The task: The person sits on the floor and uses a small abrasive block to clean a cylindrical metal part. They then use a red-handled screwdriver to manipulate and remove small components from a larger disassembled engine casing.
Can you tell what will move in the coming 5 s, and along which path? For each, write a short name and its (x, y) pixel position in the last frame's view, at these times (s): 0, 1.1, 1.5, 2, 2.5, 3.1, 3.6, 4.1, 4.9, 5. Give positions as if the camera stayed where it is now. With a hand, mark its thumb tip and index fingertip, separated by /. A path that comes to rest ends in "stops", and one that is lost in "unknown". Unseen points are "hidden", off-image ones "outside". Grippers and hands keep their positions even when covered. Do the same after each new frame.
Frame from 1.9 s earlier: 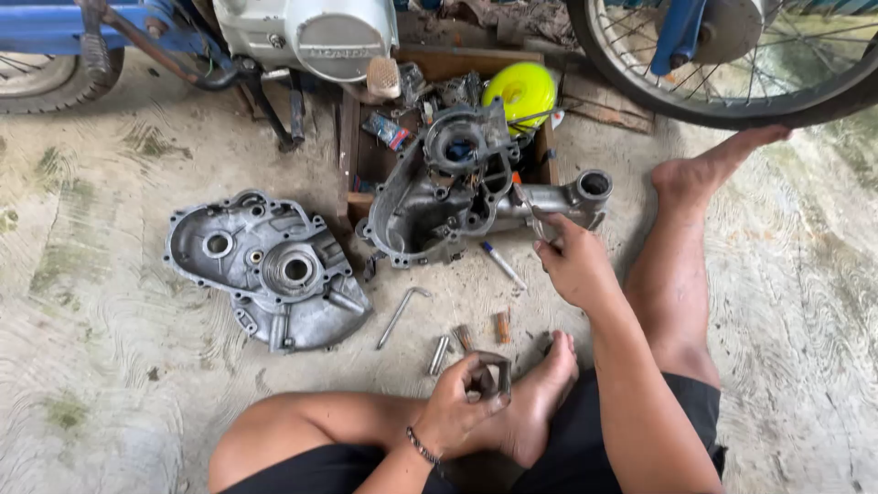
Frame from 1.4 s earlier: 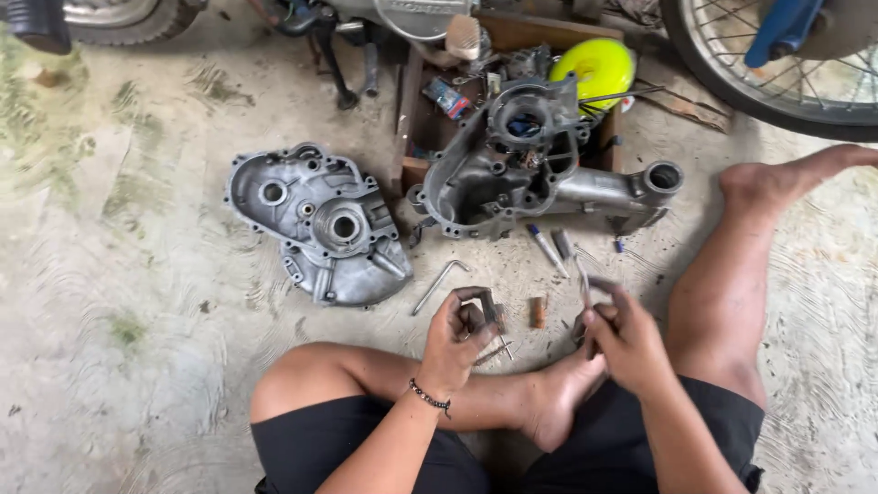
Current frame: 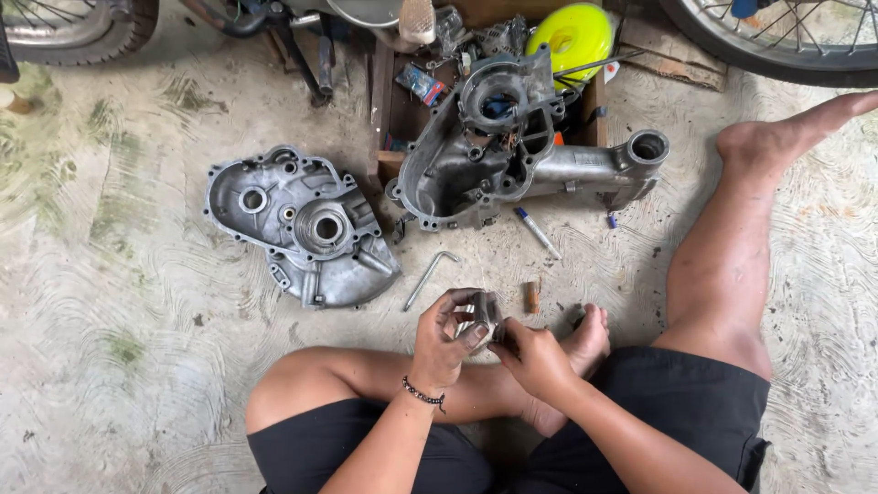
small red-handled brush: (497, 324) (506, 324) (505, 326) (505, 328) (508, 316) (532, 326) (528, 326) (529, 331) (523, 317) (520, 308)
steel cylindrical pin: (481, 310) (485, 309) (483, 307) (482, 308) (482, 309) (491, 321) (497, 324) stops
left hand: (491, 324)/(483, 296) (500, 328)/(486, 292) (496, 326)/(483, 292) (496, 326)/(482, 293) (495, 328)/(478, 289) (493, 343)/(487, 299) (497, 349)/(496, 308) (499, 355)/(495, 312) (504, 358)/(500, 308) (504, 353)/(499, 306)
right hand: (492, 350)/(508, 342) (501, 348)/(512, 335) (499, 347)/(512, 342) (503, 346)/(511, 337) (511, 339)/(517, 324) (540, 330)/(539, 324) (534, 328)/(529, 321) (534, 332)/(531, 327) (509, 325)/(503, 333) (518, 325)/(510, 329)

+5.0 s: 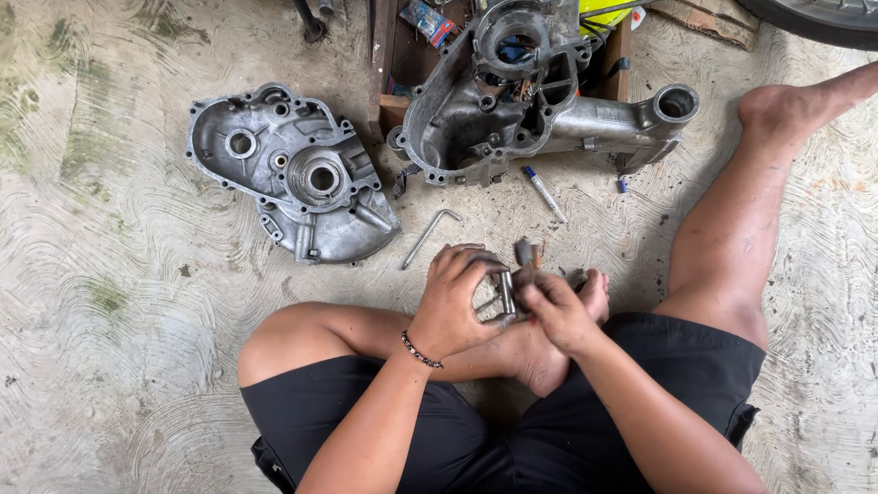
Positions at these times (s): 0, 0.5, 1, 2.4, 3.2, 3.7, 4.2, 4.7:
small red-handled brush: (525, 272) (536, 305) (538, 272) (539, 273) (542, 306) (537, 309) (538, 278) (537, 311)
right hand: (523, 289)/(513, 292) (532, 288)/(535, 298) (546, 269)/(542, 277) (545, 269)/(550, 289) (534, 299)/(542, 313) (532, 304)/(538, 315) (543, 277)/(545, 291) (538, 305)/(546, 312)

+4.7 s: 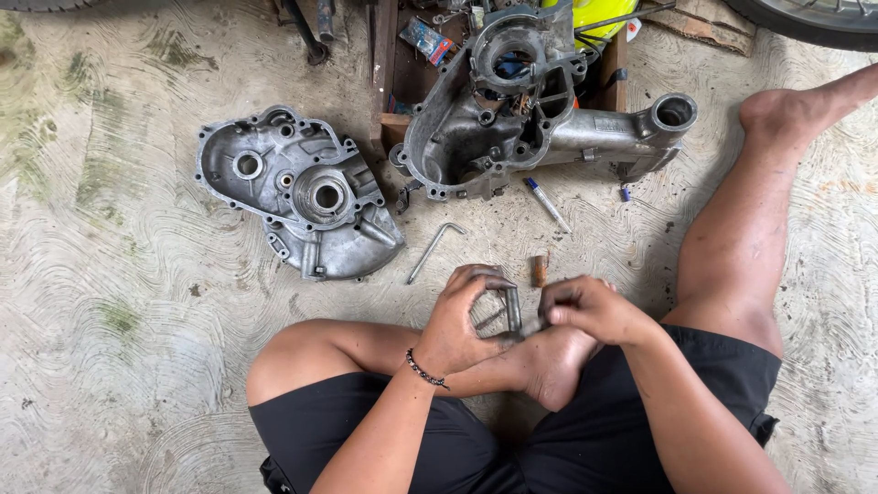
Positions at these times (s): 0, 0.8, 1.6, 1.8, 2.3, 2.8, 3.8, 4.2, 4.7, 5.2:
small red-handled brush: (543, 322) (549, 320) (549, 323) (547, 325) (546, 298) (547, 285) (548, 320) stops
right hand: (544, 317)/(552, 324) (544, 310)/(550, 319) (549, 321)/(552, 319) (547, 324)/(551, 322) (546, 301)/(552, 304) (554, 287)/(555, 292) (546, 321)/(551, 323) (548, 319)/(553, 319) (542, 314)/(547, 303) (546, 311)/(554, 307)

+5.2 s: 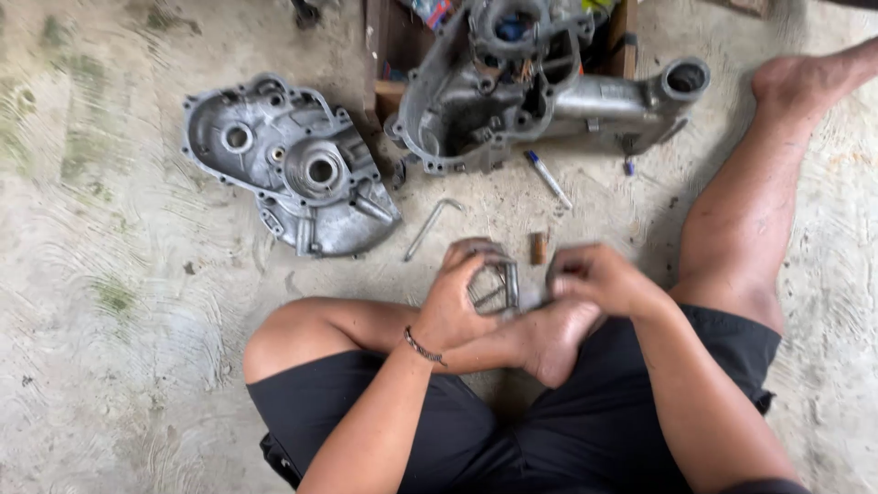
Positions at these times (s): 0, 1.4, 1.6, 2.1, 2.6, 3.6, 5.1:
small red-handled brush: (547, 292) (551, 293) (553, 257) (552, 269) (547, 305) (548, 262) (555, 302)
right hand: (547, 289)/(555, 284) (547, 292)/(556, 281) (560, 260)/(566, 257) (551, 272)/(555, 267) (543, 304)/(552, 291) (556, 264)/(559, 267) (551, 301)/(561, 301)

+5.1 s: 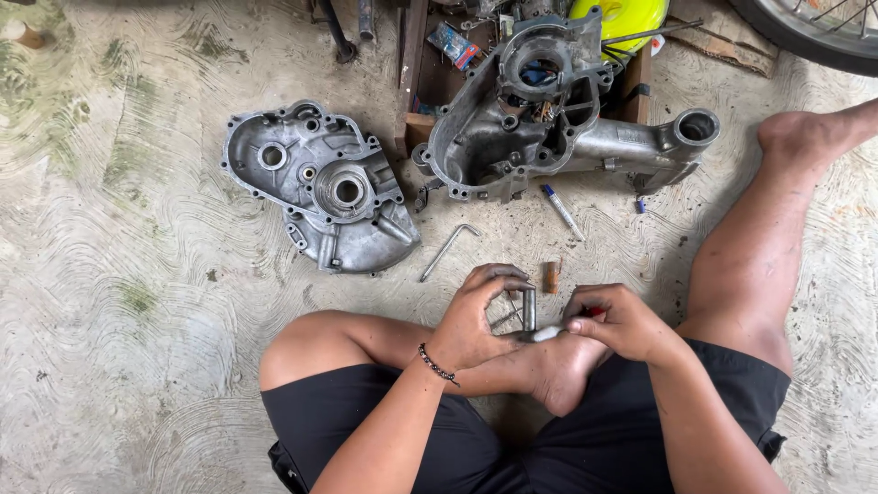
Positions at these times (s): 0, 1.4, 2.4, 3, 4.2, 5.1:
small red-handled brush: (567, 327) (526, 236) (645, 127) (515, 286) (597, 267) (695, 246)
steel cylindrical pin: (530, 310) (381, 260) (398, 253) (430, 284) (508, 307) (508, 310)
left hand: (538, 342)/(531, 287) (383, 287)/(359, 235) (403, 275)/(377, 234) (432, 319)/(416, 259) (511, 335)/(505, 285) (465, 176)/(436, 141)
right hand: (564, 326)/(572, 326) (545, 255)/(540, 238) (667, 140)/(669, 130) (517, 286)/(526, 284) (609, 281)/(607, 275) (675, 266)/(670, 279)

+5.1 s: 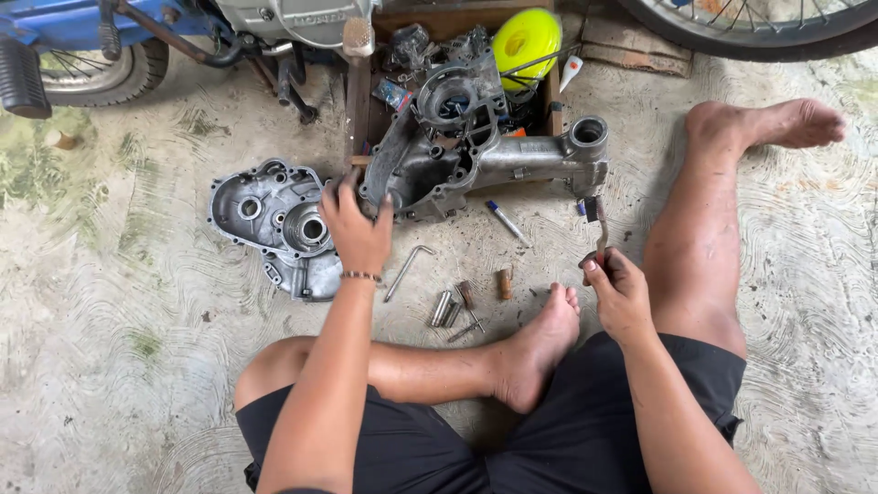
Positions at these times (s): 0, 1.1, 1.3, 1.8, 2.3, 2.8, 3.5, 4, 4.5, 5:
small red-handled brush: (602, 239) (636, 245) (633, 255) (630, 260) (637, 308) (538, 321) (576, 315) (594, 315) (528, 299) (548, 331)
large engine casing with tubular arm: (466, 148) (490, 221) (492, 228) (499, 240) (488, 241) stops
left hand: (388, 201)/(357, 175) (394, 231)/(390, 232) (399, 235)/(395, 234) (411, 258)/(407, 240) (418, 265)/(409, 233) (429, 283)/(418, 242) stops
right hand: (589, 259)/(586, 271) (627, 247)/(619, 262) (627, 254)/(617, 267) (612, 249)/(616, 264) (611, 336)/(618, 319) (551, 341)/(546, 324) (592, 335)/(592, 327) (623, 344)/(612, 312) (548, 333)/(535, 308) (556, 354)/(555, 346)

